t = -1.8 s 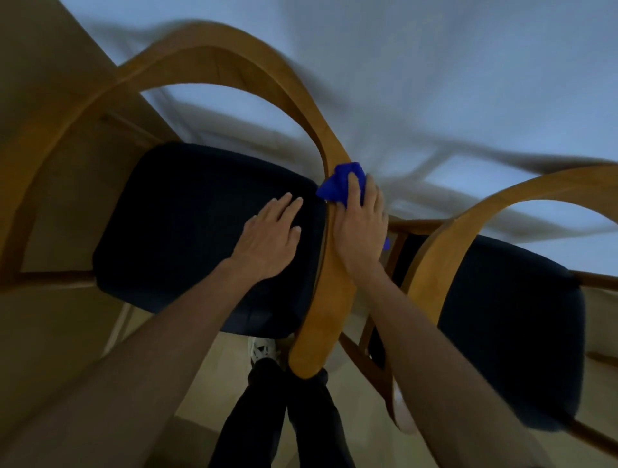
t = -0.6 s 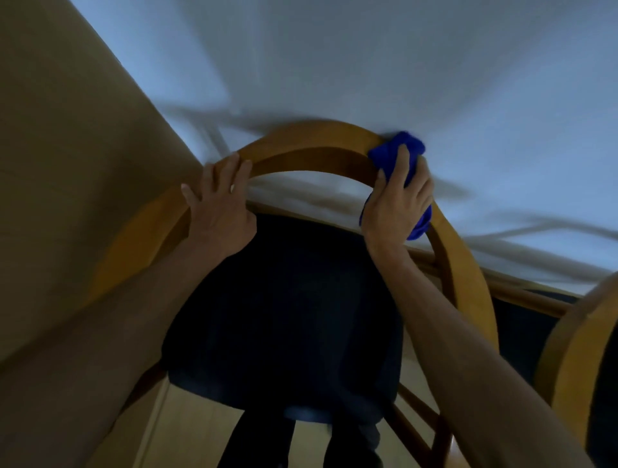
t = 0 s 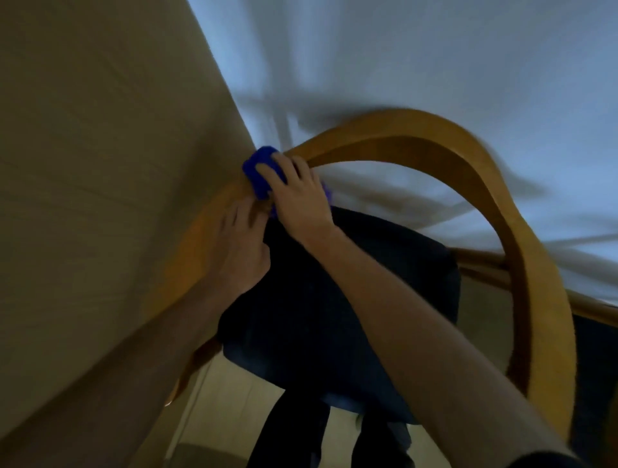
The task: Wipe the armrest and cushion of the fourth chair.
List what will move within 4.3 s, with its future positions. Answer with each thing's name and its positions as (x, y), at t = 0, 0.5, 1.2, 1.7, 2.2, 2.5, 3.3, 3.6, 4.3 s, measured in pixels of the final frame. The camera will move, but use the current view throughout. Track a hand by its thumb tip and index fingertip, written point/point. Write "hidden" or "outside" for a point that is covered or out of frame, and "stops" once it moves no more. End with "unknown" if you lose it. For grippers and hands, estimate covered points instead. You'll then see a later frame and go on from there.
blue cloth: (275, 177) (186, 249) (230, 210) (178, 344) (235, 291) (308, 295) (293, 320) (288, 315) (278, 364)
left hand: (260, 241)/(264, 209) (175, 262)/(175, 248) (261, 222)/(223, 176) (208, 351)/(154, 322) (250, 313)/(242, 282) (321, 313)/(301, 270) (244, 311)/(243, 288) (240, 308)/(244, 288) (242, 286)/(246, 283)
right hand: (279, 198)/(265, 168) (204, 287)/(180, 256) (288, 153)/(294, 134) (288, 169)/(295, 133) (303, 238)/(298, 221) (332, 292)/(333, 271) (302, 325)/(284, 324) (284, 329)/(269, 317) (275, 385)/(265, 383)

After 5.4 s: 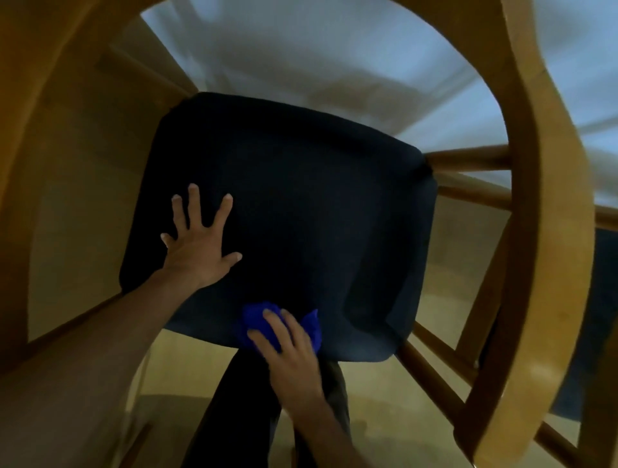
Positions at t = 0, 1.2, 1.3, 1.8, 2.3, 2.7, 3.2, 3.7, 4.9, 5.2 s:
blue cloth: (278, 329) (245, 147) (226, 163) (290, 120) (197, 128) (189, 143) (168, 221) (206, 318) (309, 302) (312, 349)
left hand: (238, 253)/(225, 193) (239, 250)/(224, 195) (240, 249)/(222, 197) (237, 250)/(225, 192) (237, 250)/(222, 195) (207, 290)/(203, 247) (218, 222)/(163, 193) (240, 333)/(211, 318) (237, 299)/(235, 270) (256, 280)/(237, 241)
right hand: (271, 357)/(252, 330) (231, 162)/(210, 127) (224, 193)/(194, 161) (275, 133)/(268, 96) (190, 147)/(164, 116) (194, 166)/(168, 145) (262, 211)/(261, 181) (268, 229)/(267, 194) (280, 320)/(290, 273) (312, 377)/(296, 348)

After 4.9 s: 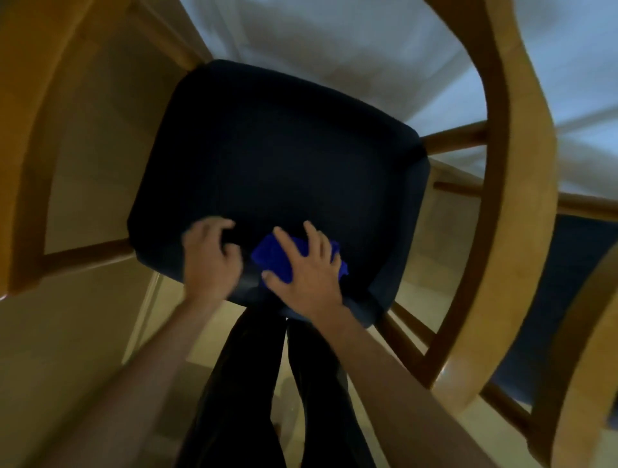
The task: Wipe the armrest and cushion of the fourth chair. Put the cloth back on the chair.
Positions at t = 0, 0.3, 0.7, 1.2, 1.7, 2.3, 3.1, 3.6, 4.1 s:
blue cloth: (295, 258) (295, 308) (325, 298) (325, 207) hidden hidden hidden hidden hidden
left hand: (229, 245)/(230, 220) (249, 235)/(235, 198) (252, 238)/(246, 212) (302, 138)/(330, 114) unknown
right hand: (266, 270)/(280, 230) (292, 333)/(280, 304) (330, 295)/(347, 280) (378, 203)/(368, 144) unknown

